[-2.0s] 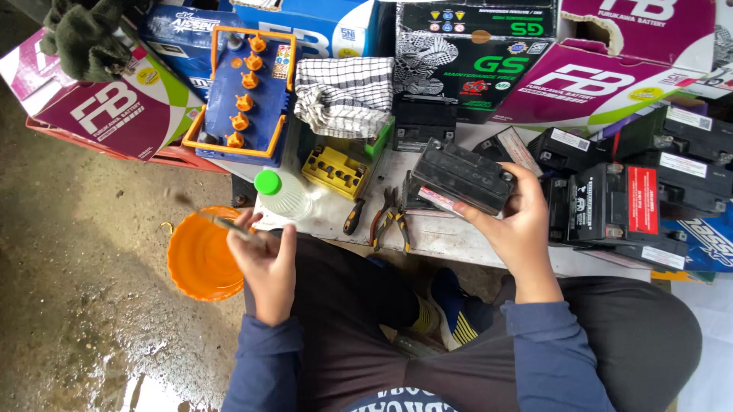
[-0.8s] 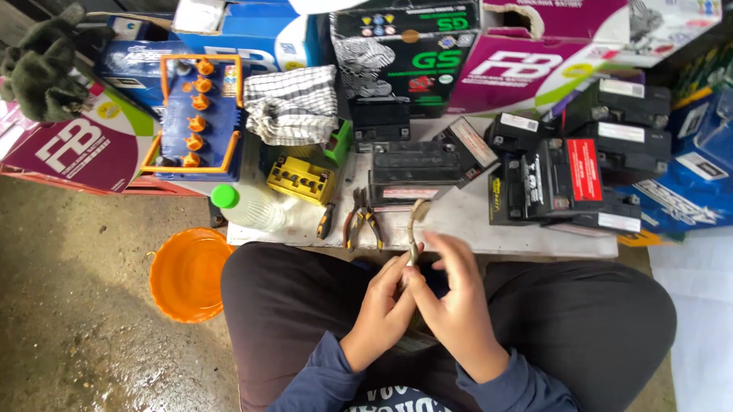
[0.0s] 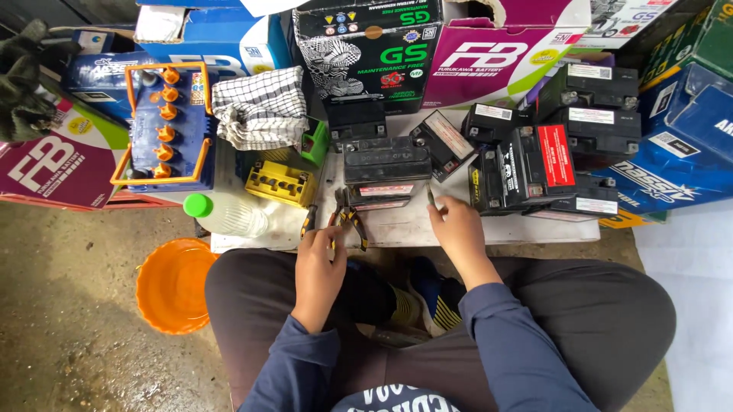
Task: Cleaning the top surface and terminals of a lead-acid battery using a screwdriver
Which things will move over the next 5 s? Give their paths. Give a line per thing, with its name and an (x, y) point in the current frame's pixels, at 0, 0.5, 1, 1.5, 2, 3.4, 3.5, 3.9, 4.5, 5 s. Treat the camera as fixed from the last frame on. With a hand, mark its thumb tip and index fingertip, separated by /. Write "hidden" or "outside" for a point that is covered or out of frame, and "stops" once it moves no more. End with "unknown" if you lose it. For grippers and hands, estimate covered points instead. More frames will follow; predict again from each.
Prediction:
small black battery: (387, 166) (387, 166) (387, 166) (387, 166) (387, 166) (398, 158) (401, 158) (400, 162) (396, 159) (394, 159)
black and orange screwdriver: (310, 213) (312, 214) (317, 240) (358, 272) (460, 234) (526, 193) (527, 192) (518, 215) (478, 235) (460, 244)
left hand: (335, 244)/(337, 230) (316, 237)/(304, 219) (324, 273)/(312, 255) (376, 324)/(357, 289) (388, 205)/(386, 167) (414, 140)/(391, 125) (414, 137)/(393, 123) (418, 148)/(406, 125) (415, 144)/(408, 131) (416, 144)/(409, 133)
right hand: (428, 208)/(435, 203) (423, 218)/(434, 196) (382, 293)/(384, 278) (359, 299)/(354, 283) (464, 264)/(467, 239) (577, 190)/(588, 189) (574, 190)/(593, 193) (550, 224)/(555, 227) (480, 252)/(490, 239) (457, 269)/(465, 237)

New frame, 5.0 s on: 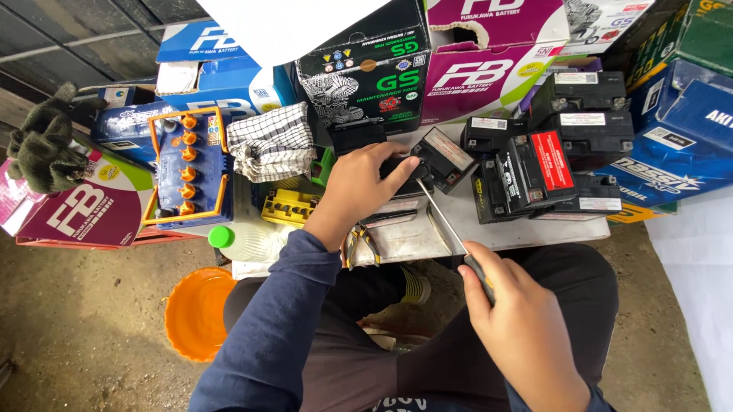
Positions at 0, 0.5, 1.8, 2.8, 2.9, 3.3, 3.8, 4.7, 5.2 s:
black and orange screwdriver: (465, 251) (457, 254) (460, 254) (456, 251) (450, 255) (444, 256) (446, 255) (460, 251) (445, 252)
left hand: (415, 161)/(408, 151) (415, 161)/(410, 154) (404, 155)/(392, 171) stops
right hand: (465, 275)/(469, 244) (455, 276)/(459, 248) (459, 275)/(460, 245) (459, 271)/(457, 243) (448, 274)/(452, 248) (439, 277)/(446, 251) (441, 273)/(448, 246) (456, 271)/(456, 242) (442, 274)/(447, 246)

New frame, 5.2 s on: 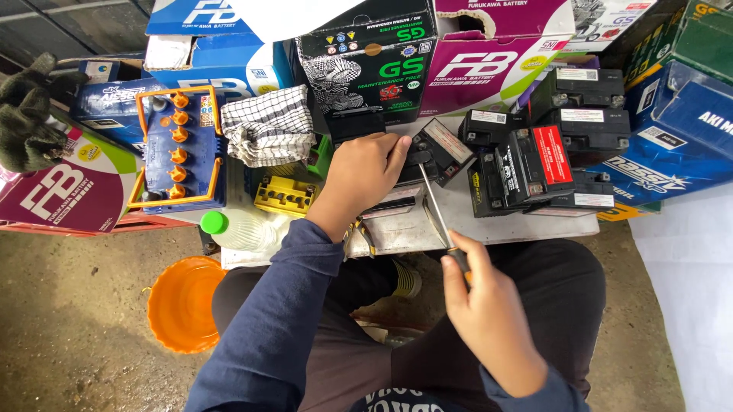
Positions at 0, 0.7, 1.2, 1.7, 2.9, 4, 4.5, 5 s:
small black battery: (408, 167) (407, 166) (408, 165) (408, 166) (399, 171) stops
black and orange screwdriver: (449, 243) (439, 245) (450, 242) (438, 245) (467, 247) (442, 243) (440, 243) (450, 240)
left hand: (407, 142)/(391, 159) (407, 141)/(391, 159) (407, 140)/(391, 159) (407, 140)/(393, 158) (388, 123)/(398, 113) (399, 189)/(389, 144) (399, 190)/(394, 152) (398, 190)/(395, 153)
right hand: (446, 265)/(451, 237) (434, 264)/(439, 237) (444, 263)/(450, 236) (434, 264)/(440, 237) (464, 270)/(463, 239) (439, 263)/(441, 233) (436, 261)/(438, 233) (452, 261)/(451, 229)

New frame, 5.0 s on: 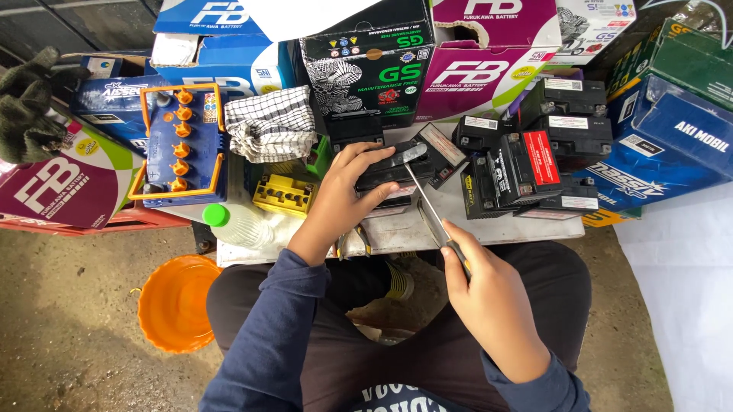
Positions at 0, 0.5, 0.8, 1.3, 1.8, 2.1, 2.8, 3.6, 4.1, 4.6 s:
black and orange screwdriver: (446, 235) (422, 206) (423, 205) (448, 245) (437, 235) (432, 238) (431, 240) (431, 242) (437, 234) (429, 235)
right hand: (447, 255)/(446, 224) (428, 222)/(423, 199) (426, 222)/(424, 196) (450, 267)/(447, 232) (440, 251)/(435, 219) (429, 255)/(430, 225) (430, 255)/(429, 227) (428, 257)/(428, 228) (439, 254)/(435, 219) (426, 251)/(426, 221)

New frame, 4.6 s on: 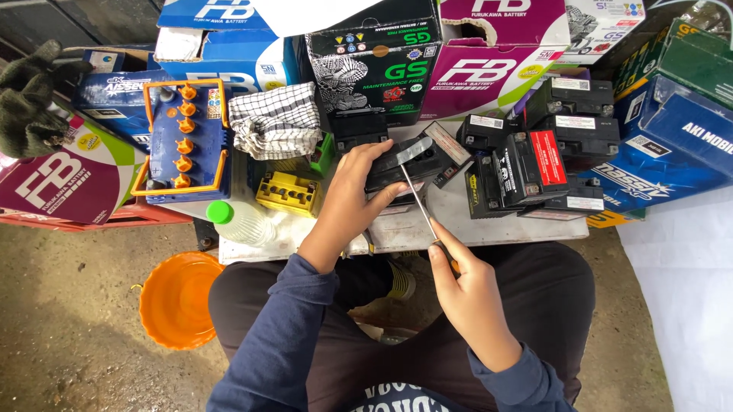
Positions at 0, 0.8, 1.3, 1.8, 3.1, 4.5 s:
black and orange screwdriver: (435, 237) (428, 223) (438, 231) (443, 242) (430, 243) (417, 224)
left hand: (405, 188)/(391, 143) (406, 188)/(391, 143) (405, 189)/(382, 139) (404, 188)/(385, 138) (404, 187)/(386, 140) (409, 189)/(376, 127)
right hand: (433, 253)/(432, 223) (431, 242)/(425, 215) (438, 250)/(434, 217) (445, 264)/(440, 228) (426, 259)/(425, 229) (422, 236)/(410, 210)

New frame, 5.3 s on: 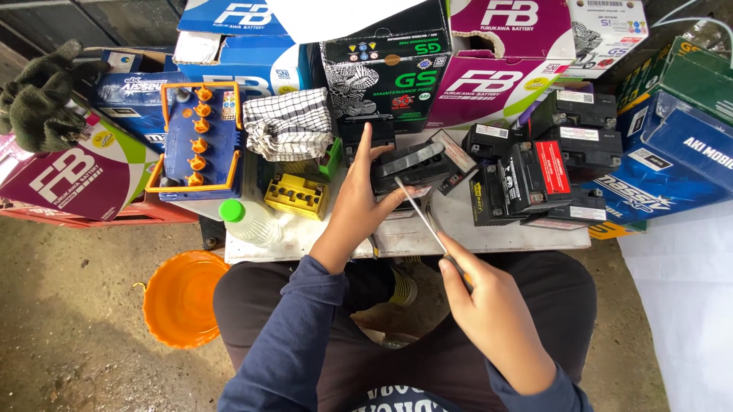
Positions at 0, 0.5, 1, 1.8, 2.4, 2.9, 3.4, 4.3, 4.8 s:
black and orange screwdriver: (443, 246) (428, 237) (421, 247) (420, 246) (416, 246) (417, 243) (435, 232) (464, 231) (460, 223)
black battery cap strip: (412, 159) (412, 157) (410, 151) (410, 151) (398, 149) (383, 119) (341, 146) (318, 203) (326, 214)
left hand: (413, 192)/(365, 126) (409, 193)/(362, 126) (411, 194)/(368, 129) (386, 192)/(397, 154) (392, 169)/(394, 154) (375, 150)/(378, 130) (346, 170)/(354, 147) (334, 224)/(315, 205) (341, 236)/(305, 203)
right hand: (443, 268)/(438, 232) (430, 261)/(425, 226) (419, 264)/(419, 235) (419, 261)/(418, 233) (415, 260)/(410, 232) (418, 259)/(412, 233) (436, 249)/(433, 226) (466, 250)/(467, 226) (450, 233)/(452, 219)

